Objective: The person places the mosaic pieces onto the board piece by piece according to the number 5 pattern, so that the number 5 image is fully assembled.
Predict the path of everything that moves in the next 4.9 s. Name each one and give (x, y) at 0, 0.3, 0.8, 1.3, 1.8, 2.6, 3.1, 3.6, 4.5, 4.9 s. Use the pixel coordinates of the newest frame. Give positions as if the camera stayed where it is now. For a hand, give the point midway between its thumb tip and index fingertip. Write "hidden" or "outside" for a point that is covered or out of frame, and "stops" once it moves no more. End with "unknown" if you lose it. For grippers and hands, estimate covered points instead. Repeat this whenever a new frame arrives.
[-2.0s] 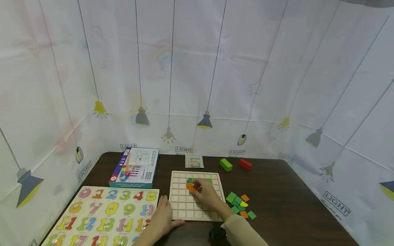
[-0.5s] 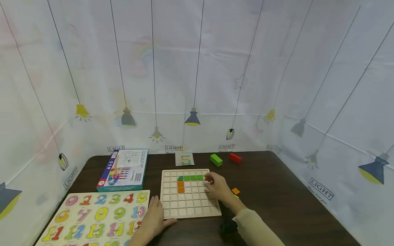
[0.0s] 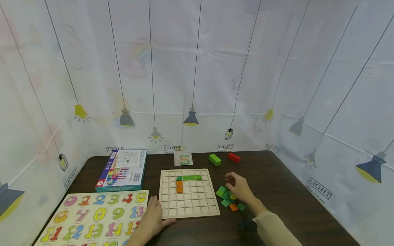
orange square tile: (233, 191) (233, 191) (234, 191) (233, 189) (228, 185) (208, 184) (195, 187) (186, 189) stops
right hand: (231, 179) (238, 181) (240, 184) (239, 184) (233, 180) (215, 179) (202, 182) (193, 184) (196, 183) (209, 181)

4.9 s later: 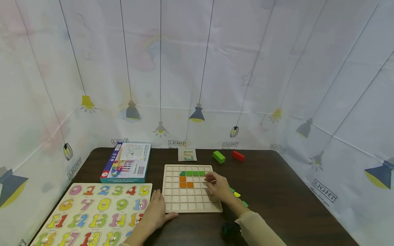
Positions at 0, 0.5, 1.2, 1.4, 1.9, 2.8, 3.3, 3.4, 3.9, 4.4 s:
orange square tile: (236, 205) (236, 205) (236, 205) (236, 205) (236, 205) (235, 205) (232, 197) (228, 194) (204, 185) (197, 184)
right hand: (212, 178) (228, 183) (240, 196) (241, 198) (241, 200) (240, 200) (237, 192) (233, 189) (211, 180) (204, 180)

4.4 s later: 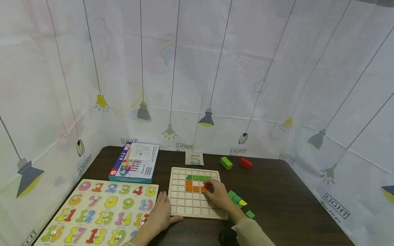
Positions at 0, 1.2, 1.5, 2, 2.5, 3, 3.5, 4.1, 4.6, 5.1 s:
yellow quarter-circle tile: (243, 203) (243, 203) (242, 202) (241, 201) (242, 203) (245, 201) (244, 200) (245, 200) (236, 192) (216, 189)
right hand: (211, 185) (220, 185) (234, 188) (246, 195) (246, 197) (249, 197) (247, 195) (250, 196) (241, 188) (223, 185)

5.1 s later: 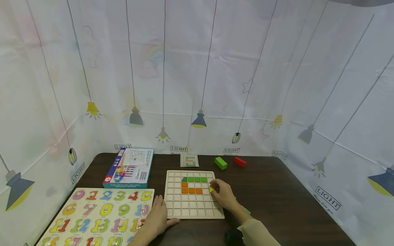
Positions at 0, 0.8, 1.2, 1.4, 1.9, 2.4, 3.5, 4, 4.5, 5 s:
green square tile: (247, 211) (247, 211) (247, 211) (247, 211) (247, 211) (247, 211) (246, 212) (245, 206) (229, 197) (213, 197)
right hand: (218, 185) (211, 185) (214, 185) (219, 184) (232, 187) (243, 196) (252, 208) (250, 202) (235, 191) (220, 191)

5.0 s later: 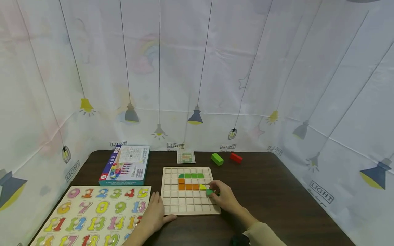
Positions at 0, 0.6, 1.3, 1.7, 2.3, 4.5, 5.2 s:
green square tile: (229, 193) (229, 193) (229, 193) (229, 193) (229, 193) (208, 199) (205, 199)
right hand: (216, 187) (211, 187) (212, 187) (226, 183) (235, 188) (215, 192) (211, 193)

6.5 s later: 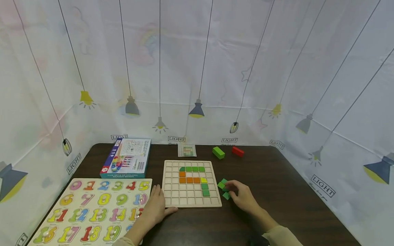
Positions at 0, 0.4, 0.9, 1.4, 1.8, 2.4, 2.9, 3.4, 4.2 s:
dark green quarter-circle tile: hidden (230, 193) (233, 194) (236, 194) (237, 194) (223, 193) (209, 198) (206, 199) (206, 200)
right hand: (233, 186) (236, 188) (238, 189) (240, 188) (241, 189) (228, 188) (214, 192) (211, 193) (210, 194)

